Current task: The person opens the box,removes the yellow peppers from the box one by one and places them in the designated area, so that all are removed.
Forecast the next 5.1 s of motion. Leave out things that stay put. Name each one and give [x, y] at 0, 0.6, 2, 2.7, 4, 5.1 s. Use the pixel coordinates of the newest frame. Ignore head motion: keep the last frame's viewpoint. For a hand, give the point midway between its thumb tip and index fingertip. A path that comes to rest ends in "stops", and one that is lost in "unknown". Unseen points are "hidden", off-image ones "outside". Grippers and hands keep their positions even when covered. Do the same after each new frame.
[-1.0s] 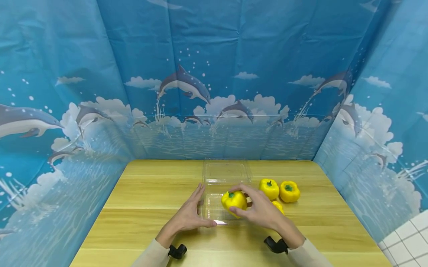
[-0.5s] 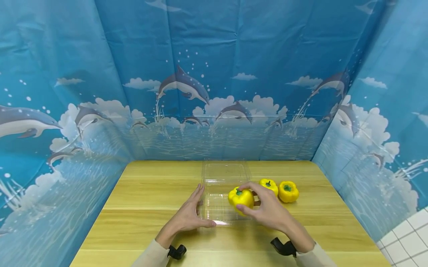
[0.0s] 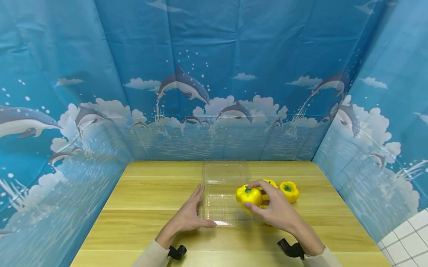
yellow bell pepper: [249, 197] [258, 195] [275, 193] [285, 193] [296, 199] [298, 208]
right hand: [252, 196] [262, 192] [278, 186] [287, 186] [299, 192] [302, 201]

